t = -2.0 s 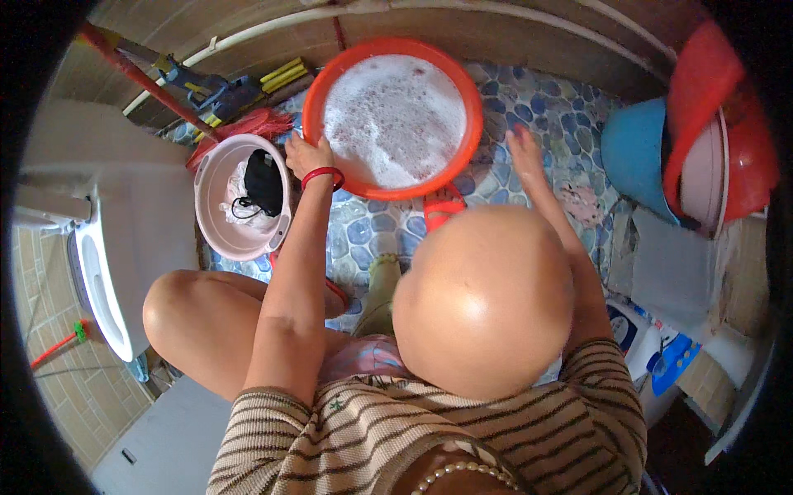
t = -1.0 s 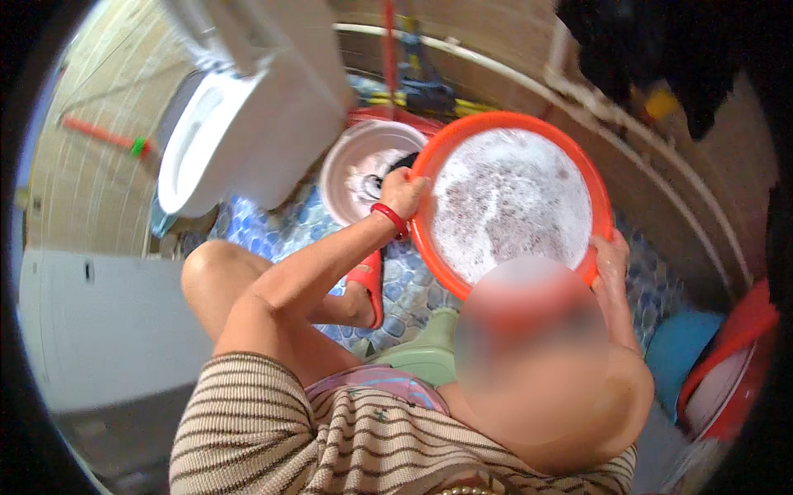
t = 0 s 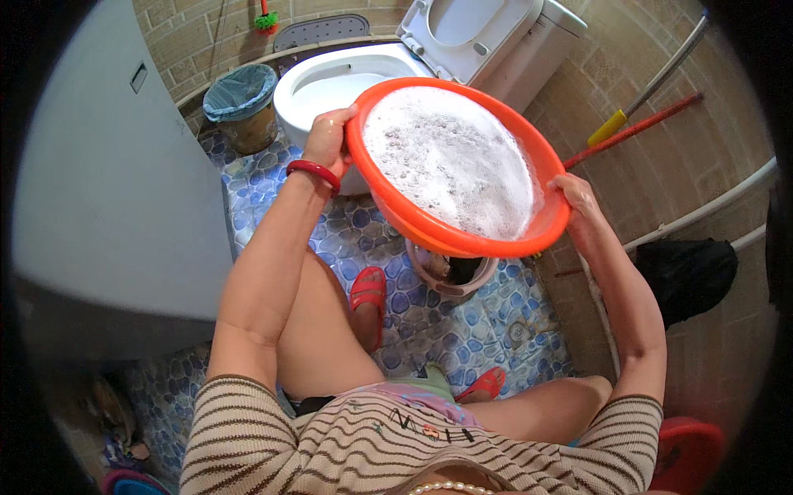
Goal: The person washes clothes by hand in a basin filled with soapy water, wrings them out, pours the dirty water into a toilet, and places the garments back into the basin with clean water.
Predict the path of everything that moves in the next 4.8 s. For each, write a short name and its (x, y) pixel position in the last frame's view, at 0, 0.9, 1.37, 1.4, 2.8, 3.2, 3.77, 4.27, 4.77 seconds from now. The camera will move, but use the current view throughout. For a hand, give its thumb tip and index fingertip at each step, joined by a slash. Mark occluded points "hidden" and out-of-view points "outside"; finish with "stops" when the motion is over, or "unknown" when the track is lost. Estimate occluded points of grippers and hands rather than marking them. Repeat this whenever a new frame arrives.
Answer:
orange plastic basin: (456, 168) (416, 82) (397, 54) (398, 52) (555, 152) (584, 292) (601, 329) (606, 330) (619, 348)
left hand: (351, 109)/(366, 111) (313, 91)/(313, 87) (319, 98)/(316, 95) (321, 99)/(318, 96) (456, 119)/(451, 114) (542, 232)/(547, 223) (568, 278)/(574, 267) (570, 283)/(573, 272) (586, 299)/(589, 286)
right hand: (550, 183)/(547, 179) (501, 14)/(508, 17) outside outside (714, 179)/(712, 195) unknown

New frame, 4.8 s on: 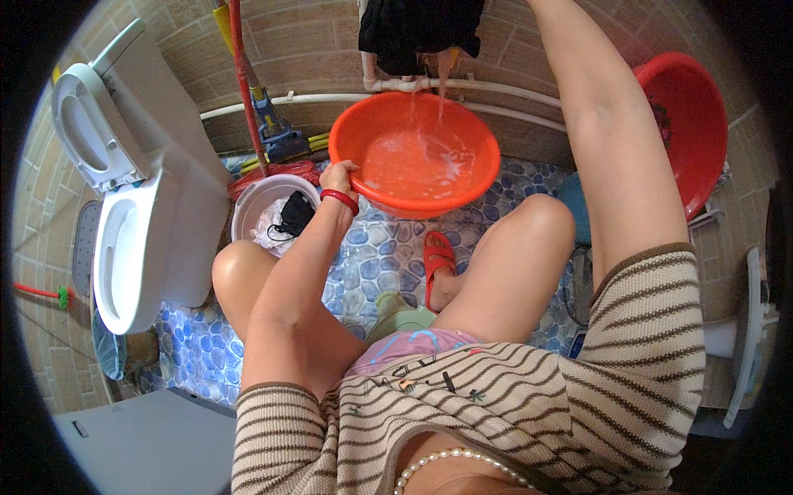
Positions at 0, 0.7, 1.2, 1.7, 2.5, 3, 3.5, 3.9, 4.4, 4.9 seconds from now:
orange plastic basin: (414, 153) (393, 160) (390, 159) (388, 165) (376, 172) (294, 187) (272, 205) (164, 242) (72, 308) (67, 274)
left hand: (355, 165)/(347, 157) (335, 182)/(327, 173) (334, 179)/(326, 171) (335, 181)/(328, 170) (320, 196)/(311, 183) (243, 249)/(227, 223) (235, 271)/(224, 250) (135, 316)/(122, 300) (52, 329)/(48, 326) (60, 310)/(54, 306)
right hand: outside outside outside outside outside (463, 52)/(463, 49) (427, 43)/(429, 44) (435, 45)/(433, 42) (441, 45)/(441, 42) (431, 56)/(431, 52)

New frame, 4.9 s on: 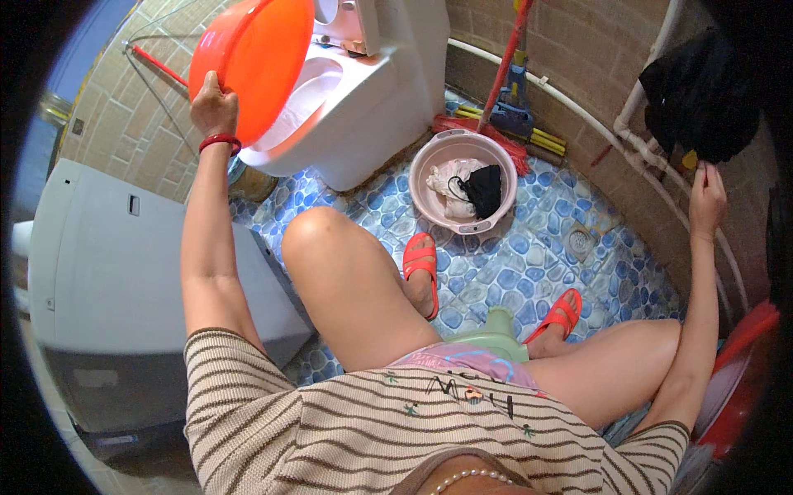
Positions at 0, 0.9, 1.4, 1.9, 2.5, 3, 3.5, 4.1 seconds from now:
orange plastic basin: (253, 67) (564, 203) (570, 233) (584, 235) (570, 236) (579, 235) (586, 233) (591, 231)
left hand: (220, 88)/(214, 81) (496, 194)/(497, 180) (523, 231)/(522, 224) (535, 244)/(536, 243) (518, 244)/(518, 244) (527, 244)/(528, 243) (537, 243)/(538, 243) (543, 243)/(545, 243)
right hand: (701, 166)/(701, 161) (722, 167)/(720, 168) (732, 172)/(730, 172) unknown

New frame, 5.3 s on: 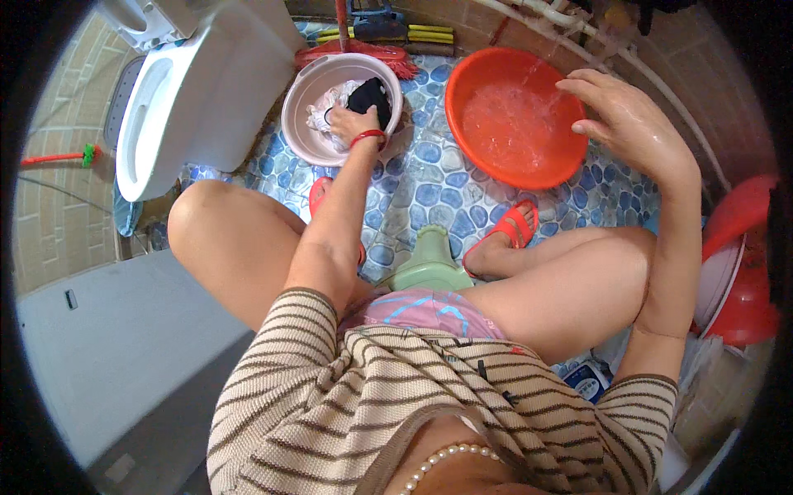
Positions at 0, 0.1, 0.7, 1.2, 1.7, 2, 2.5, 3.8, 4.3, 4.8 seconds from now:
bundle of black and pale pink garments: (351, 109) (359, 106) (359, 106) (389, 32) (512, 78) (509, 139) stops
left hand: (372, 108)/(335, 101) (380, 112)/(333, 101) (362, 112)/(340, 112) (383, 33)/(342, 18) (514, 101)/(511, 67) (496, 150)/(511, 131) (498, 175)/(514, 158) (480, 184)/(500, 162) stops
right hand: (583, 126)/(570, 87) (600, 124)/(589, 85) (598, 129)/(584, 84) (620, 133)/(623, 119) (638, 134)/(632, 125) (634, 135)/(634, 123) (607, 126)/(609, 108) (571, 107)/(555, 77) (563, 104)/(548, 75) (558, 103)/(541, 73)

